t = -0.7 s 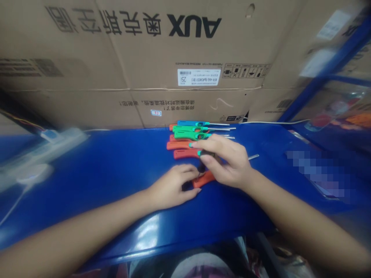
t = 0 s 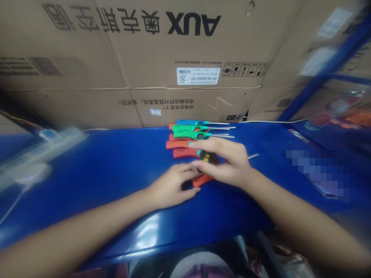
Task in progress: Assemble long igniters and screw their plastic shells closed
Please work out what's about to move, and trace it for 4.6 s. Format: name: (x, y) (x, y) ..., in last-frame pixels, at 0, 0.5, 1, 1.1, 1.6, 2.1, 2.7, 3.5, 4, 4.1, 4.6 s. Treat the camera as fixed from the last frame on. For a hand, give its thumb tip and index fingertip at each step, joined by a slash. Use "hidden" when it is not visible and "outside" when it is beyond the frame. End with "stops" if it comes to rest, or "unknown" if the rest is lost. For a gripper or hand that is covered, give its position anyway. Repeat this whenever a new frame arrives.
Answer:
black and yellow screwdriver: (206, 158) (202, 163) (200, 156) (199, 157) (204, 158) (205, 158) (199, 158) (200, 160) (199, 162) (204, 161) (206, 160)
right hand: (197, 162)/(188, 149) (201, 164)/(189, 154) (208, 150)/(189, 143) (202, 153)/(190, 147) (199, 159)/(189, 152) (201, 154)/(190, 147) (203, 155)/(184, 147) (204, 159)/(186, 149) (200, 163)/(185, 153) (195, 170)/(188, 156) (196, 166)/(190, 151)

